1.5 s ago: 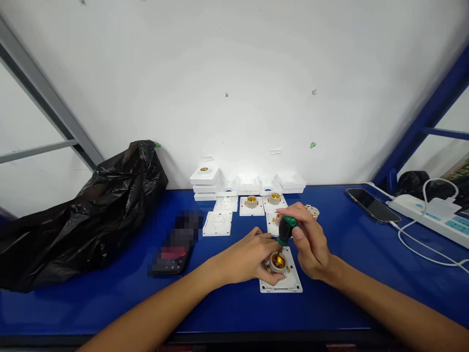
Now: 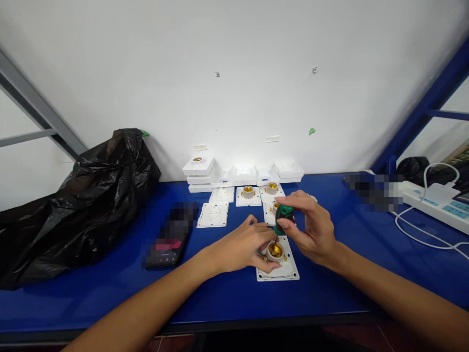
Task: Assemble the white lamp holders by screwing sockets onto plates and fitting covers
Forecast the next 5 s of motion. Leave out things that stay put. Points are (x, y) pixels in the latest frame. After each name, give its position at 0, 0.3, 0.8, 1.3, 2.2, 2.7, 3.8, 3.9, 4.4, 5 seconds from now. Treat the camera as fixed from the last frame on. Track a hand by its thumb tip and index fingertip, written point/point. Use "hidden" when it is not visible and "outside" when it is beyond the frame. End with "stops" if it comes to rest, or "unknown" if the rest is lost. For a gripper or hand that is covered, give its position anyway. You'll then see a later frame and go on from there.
green and black screwdriver: (282, 218) (281, 218) (295, 212) (292, 194) (302, 189) (301, 189) (301, 187) (303, 186) (303, 185) (303, 196)
small metal screw: hidden hidden hidden hidden (276, 229) (275, 229) (271, 225) stops
left hand: (279, 268)/(271, 254) (277, 266)/(269, 254) (282, 273)/(266, 253) (285, 275)/(259, 253) (279, 238)/(279, 234) (281, 233)/(276, 239) (280, 228)/(274, 231) (280, 227)/(274, 230) (278, 226)/(273, 226) (280, 228)/(273, 231)
right hand: (277, 220)/(277, 201) (278, 219)/(273, 198) (297, 209)/(301, 187) (283, 191)/(284, 181) (307, 173)/(309, 166) (305, 177)/(307, 167) (308, 173)/(311, 165) (309, 172)/(311, 165) (313, 172)/(313, 164) (308, 191)/(315, 173)

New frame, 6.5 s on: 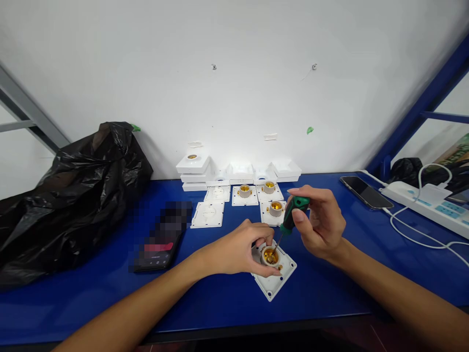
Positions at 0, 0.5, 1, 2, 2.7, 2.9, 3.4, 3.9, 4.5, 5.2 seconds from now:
green and black screwdriver: (289, 217) (287, 220) (286, 220) (276, 215) (282, 216) (273, 213) (272, 208) (279, 209) (266, 212) (270, 212)
white plate with brass socket: (273, 264) (272, 263) (272, 263) (272, 263) (272, 265) (271, 262) (268, 255) stops
left hand: (283, 279)/(262, 252) (286, 279)/(264, 253) (285, 279)/(264, 254) (284, 278)/(268, 254) (285, 281)/(267, 257) (287, 277)/(262, 254) (284, 270)/(262, 244) (280, 269)/(266, 250) (279, 266)/(267, 251) (278, 270)/(264, 250)
right hand: (289, 213)/(291, 195) (285, 219)/(283, 197) (284, 223)/(284, 200) (272, 223)/(266, 193) (277, 213)/(272, 193) (274, 208)/(266, 195) (274, 212)/(269, 189) (267, 219)/(278, 191) (263, 225)/(263, 192) (269, 221)/(270, 191)

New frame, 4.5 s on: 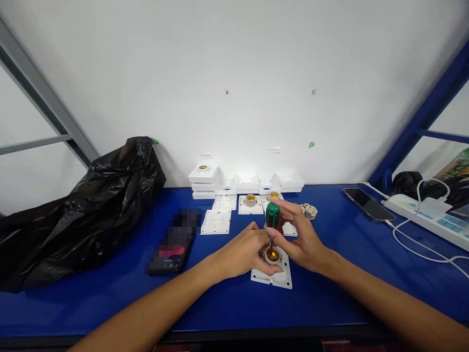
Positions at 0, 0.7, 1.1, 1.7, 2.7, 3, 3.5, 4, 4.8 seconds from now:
green and black screwdriver: (272, 220) (275, 220) (278, 223) (276, 220) (280, 221) (282, 222) (276, 218) (283, 217) (282, 217)
right hand: (269, 233)/(269, 202) (275, 229)/(275, 202) (277, 230)/(280, 202) (275, 228)/(277, 201) (279, 225)/(280, 204) (276, 226)/(283, 204) (273, 226)/(274, 201) (274, 226)/(283, 201) (272, 227)/(282, 201)

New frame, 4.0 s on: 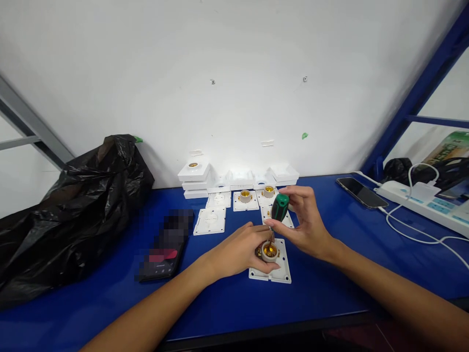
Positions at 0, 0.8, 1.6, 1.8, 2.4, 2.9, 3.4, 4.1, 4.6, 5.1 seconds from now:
green and black screwdriver: (278, 211) (277, 212) (274, 214) (274, 219) (271, 215) (266, 215) (270, 217) (270, 219) (268, 215) (270, 220)
left hand: (279, 271)/(269, 254) (278, 271)/(269, 254) (280, 272)/(270, 253) (279, 270)/(273, 252) (279, 273)/(271, 252) (279, 267)/(271, 250) (280, 264)/(271, 250) (281, 262)/(274, 245) (281, 263)/(271, 253) (281, 263)/(269, 252)
right hand: (270, 222)/(278, 194) (268, 222)/(276, 195) (274, 221)/(270, 197) (274, 225)/(267, 200) (276, 217)/(262, 193) (264, 217)/(256, 197) (270, 227)/(269, 201) (267, 227)/(264, 203) (269, 226)/(264, 197) (273, 225)/(267, 206)

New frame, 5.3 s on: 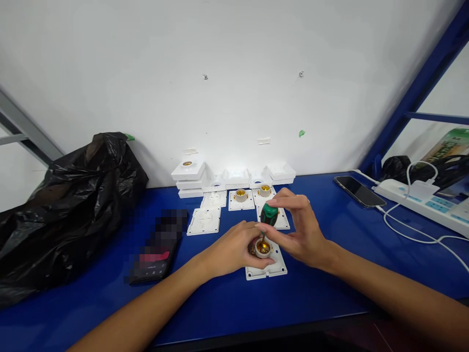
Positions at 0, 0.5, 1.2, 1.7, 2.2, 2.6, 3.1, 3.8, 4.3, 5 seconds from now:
green and black screwdriver: (267, 219) (265, 215) (264, 216) (259, 217) stops
left hand: (276, 263)/(261, 252) (276, 264)/(270, 248) (275, 264)/(266, 250) (274, 263)/(262, 254) (274, 262)/(263, 253) (274, 263)/(261, 254) (275, 263)/(253, 258) (275, 264)/(259, 254) (275, 263)/(260, 253) (274, 265)/(266, 250)
right hand: (263, 224)/(266, 205) (264, 222)/(262, 196) (260, 228)/(263, 201) (262, 230)/(256, 206) (256, 229)/(249, 199) (258, 232)/(249, 198) (261, 236)/(245, 200) (262, 235)/(247, 203) (263, 233)/(245, 202) (269, 231)/(248, 200)

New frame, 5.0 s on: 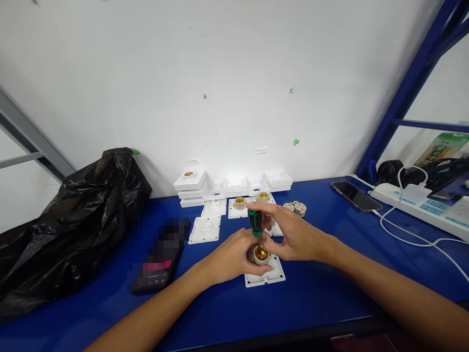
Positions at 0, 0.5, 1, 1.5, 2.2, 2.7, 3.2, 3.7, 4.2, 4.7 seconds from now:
left hand: (273, 273)/(265, 257) (273, 272)/(261, 261) (274, 272)/(264, 257) (274, 273)/(267, 256) (274, 271)/(264, 260) (273, 273)/(265, 256) (273, 273)/(262, 260) (273, 273)/(270, 256) (266, 268)/(261, 257) (265, 267)/(264, 257)
right hand: (266, 238)/(245, 209) (268, 241)/(245, 213) (263, 231)/(251, 208) (260, 228)/(250, 207) (260, 231)/(251, 212) (260, 224)/(250, 203) (257, 228)/(250, 208) (258, 229)/(253, 202) (259, 233)/(250, 201) (256, 237)/(252, 205)

